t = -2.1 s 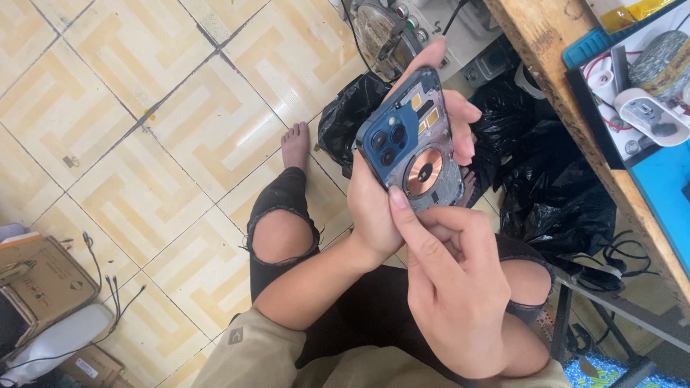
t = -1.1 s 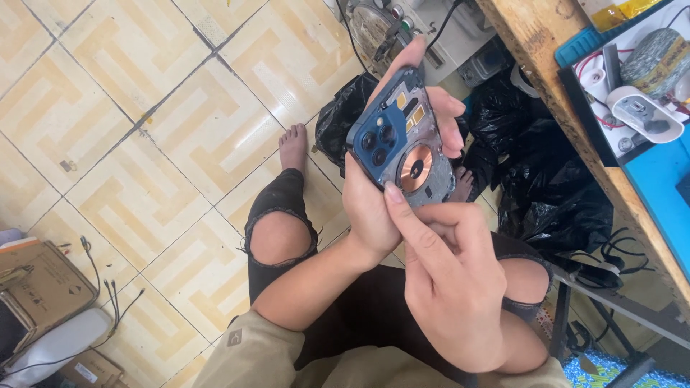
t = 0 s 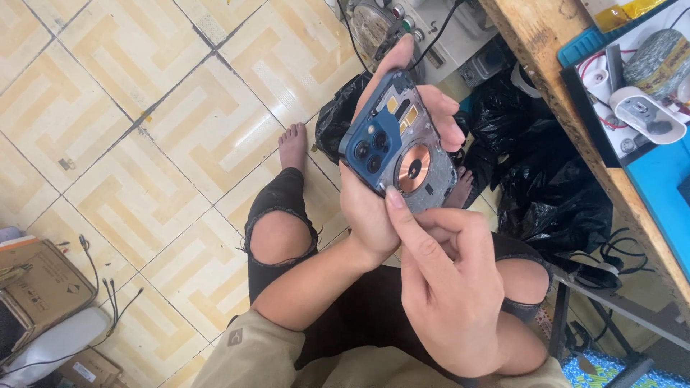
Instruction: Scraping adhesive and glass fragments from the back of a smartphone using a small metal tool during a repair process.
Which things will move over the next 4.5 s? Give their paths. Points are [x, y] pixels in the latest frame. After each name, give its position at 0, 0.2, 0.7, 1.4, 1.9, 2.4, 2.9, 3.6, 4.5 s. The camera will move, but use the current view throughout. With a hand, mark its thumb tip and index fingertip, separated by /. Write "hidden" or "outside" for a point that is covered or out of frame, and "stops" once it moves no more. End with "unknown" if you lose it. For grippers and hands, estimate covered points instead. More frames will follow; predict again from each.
blue smartphone with exposed back: [402, 153] [399, 154] [404, 155] [404, 154] [407, 155] [408, 146] [416, 151] [424, 140] [371, 128]
small metal scraping tool with orange and green handle: [444, 250] [446, 254] [445, 255] [445, 253] [440, 241] [455, 221] [471, 200] [457, 187] [545, 140]
left hand: [370, 122]/[406, 48] [370, 125]/[405, 48] [393, 172]/[373, 146] [392, 168]/[373, 140] [384, 122]/[427, 47] [392, 155]/[387, 132] [402, 113]/[450, 52] [401, 116]/[451, 57] [338, 80]/[400, 6]
right hand: [416, 224]/[398, 196] [415, 227]/[394, 199] [415, 225]/[393, 203] [417, 223]/[392, 198] [419, 219]/[394, 196] [420, 211]/[403, 183] [417, 187]/[435, 179] [411, 179]/[421, 182] [495, 132]/[496, 138]

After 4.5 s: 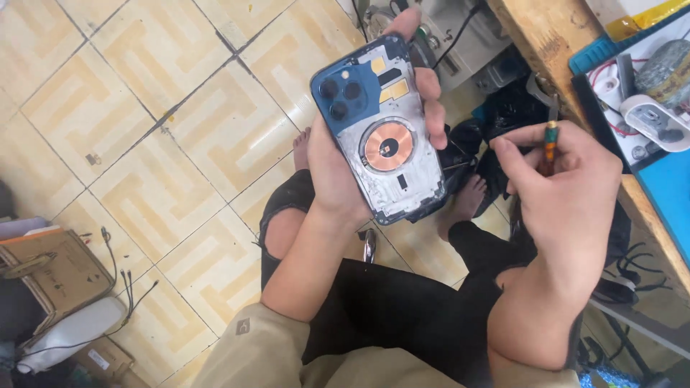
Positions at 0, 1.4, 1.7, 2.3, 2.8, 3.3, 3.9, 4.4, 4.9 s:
blue smartphone with exposed back: [381, 129] [387, 141] [403, 148] [411, 150] [417, 149] [417, 150] [423, 153] stops
small metal scraping tool with orange and green handle: [550, 145] [499, 179] [398, 176] [403, 164] [412, 160] hidden hidden [412, 162] [418, 158]
left hand: [351, 84]/[411, 17] [343, 101]/[410, 31] [366, 114]/[423, 42] [372, 114]/[435, 48] [396, 148]/[392, 129] [384, 115]/[440, 52] [383, 135]/[389, 119] [367, 109]/[437, 58] [369, 106]/[445, 60]
right hand: [501, 137]/[502, 143] [495, 194]/[516, 144] [429, 206]/[415, 178] [424, 205]/[409, 176] [424, 202]/[411, 172] [421, 203]/[407, 174] [420, 204]/[413, 171] [435, 207]/[418, 173] [439, 201]/[424, 171]

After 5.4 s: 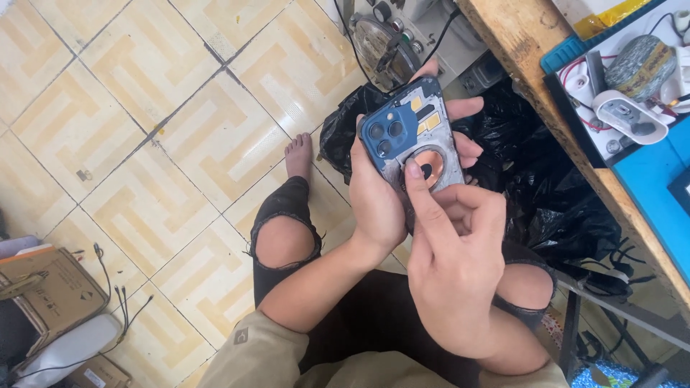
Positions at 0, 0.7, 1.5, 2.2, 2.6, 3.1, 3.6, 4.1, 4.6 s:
left hand: [356, 126]/[416, 135] [359, 114]/[425, 65] [361, 112]/[427, 64] [367, 114]/[431, 67] [367, 114]/[430, 67] [364, 113]/[434, 67] [365, 112]/[435, 69] [360, 116]/[430, 68] [367, 115]/[433, 65]
right hand: [429, 202]/[413, 171] [423, 202]/[410, 169] [415, 202]/[409, 167] [420, 203]/[410, 167] [419, 205]/[410, 169] [422, 205]/[414, 167] [430, 204]/[414, 170] [432, 211]/[416, 172] [438, 200]/[428, 170]

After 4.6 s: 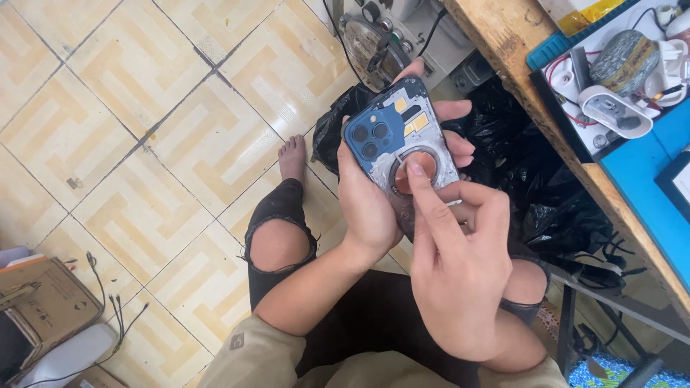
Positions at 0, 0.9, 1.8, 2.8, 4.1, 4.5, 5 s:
blue smartphone with exposed back: [404, 153] [399, 153] [401, 153] [423, 146] [420, 148] [420, 150] [425, 162]
small metal scraping tool with orange and green handle: [402, 162] [398, 160] [401, 160] [427, 157] hidden hidden [477, 179]
left hand: [355, 116]/[419, 64] [362, 121]/[414, 62] [344, 118]/[416, 65] [423, 159]/[442, 123] [429, 157]/[429, 63] [429, 154]/[430, 62] [428, 158]/[448, 62]
right hand: [429, 199]/[418, 169] [422, 195]/[412, 166] [424, 193]/[415, 166] [442, 187]/[443, 161] [434, 191]/[436, 162] [434, 191]/[435, 162] [489, 194]/[489, 161]

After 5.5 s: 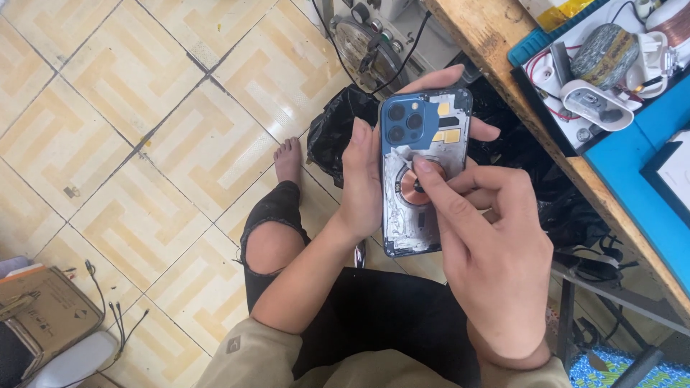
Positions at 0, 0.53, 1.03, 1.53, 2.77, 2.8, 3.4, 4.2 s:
blue smartphone with exposed back: [422, 170] [429, 171] [433, 170] [429, 165] [341, 123] [334, 120] [393, 151] [395, 152]
small metal scraping tool with orange and green handle: [411, 160] [412, 156] [409, 154] [464, 197] [463, 181] [458, 176] [368, 173] [365, 168]
left hand: [362, 122]/[390, 146] [385, 122]/[422, 112] [399, 122]/[429, 147] [392, 120]/[425, 120] [266, 86]/[337, 36] [262, 88]/[324, 25] [312, 143]/[381, 101] [317, 145]/[375, 106]
right hand: [440, 197]/[424, 166] [440, 192]/[424, 162] [433, 193]/[420, 159] [434, 197]/[409, 150] [450, 189]/[459, 173] [452, 191]/[458, 165] [400, 200]/[382, 172] [396, 201]/[376, 173]

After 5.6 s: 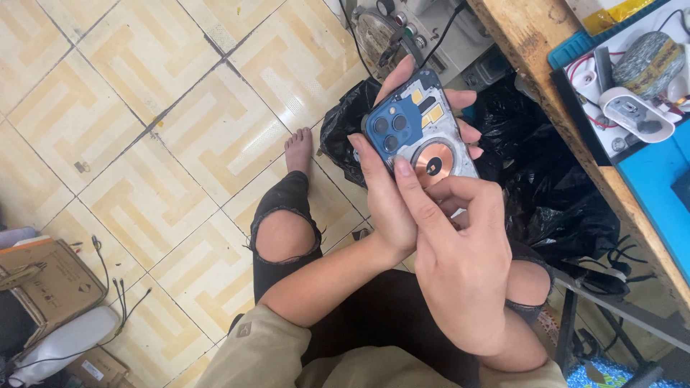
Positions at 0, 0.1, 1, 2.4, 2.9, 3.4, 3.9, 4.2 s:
blue smartphone with exposed back: [423, 149] [424, 149] [430, 149] [362, 111] [365, 120] [413, 151] stops
small metal scraping tool with orange and green handle: hidden hidden hidden [489, 161] [491, 167] [392, 176] [438, 208] [429, 204]
left hand: [352, 134]/[410, 62] [355, 136]/[414, 64] [363, 132]/[417, 67] [269, 81]/[386, 69] [297, 107]/[349, 26] [331, 140]/[387, 95] [340, 146]/[397, 107] [343, 141]/[413, 66]
right hand: [421, 200]/[404, 164] [422, 200]/[409, 164] [428, 195]/[411, 160] [496, 178]/[482, 134] [496, 191]/[487, 144] [426, 202]/[405, 178] [422, 205]/[400, 176] [417, 206]/[394, 174]

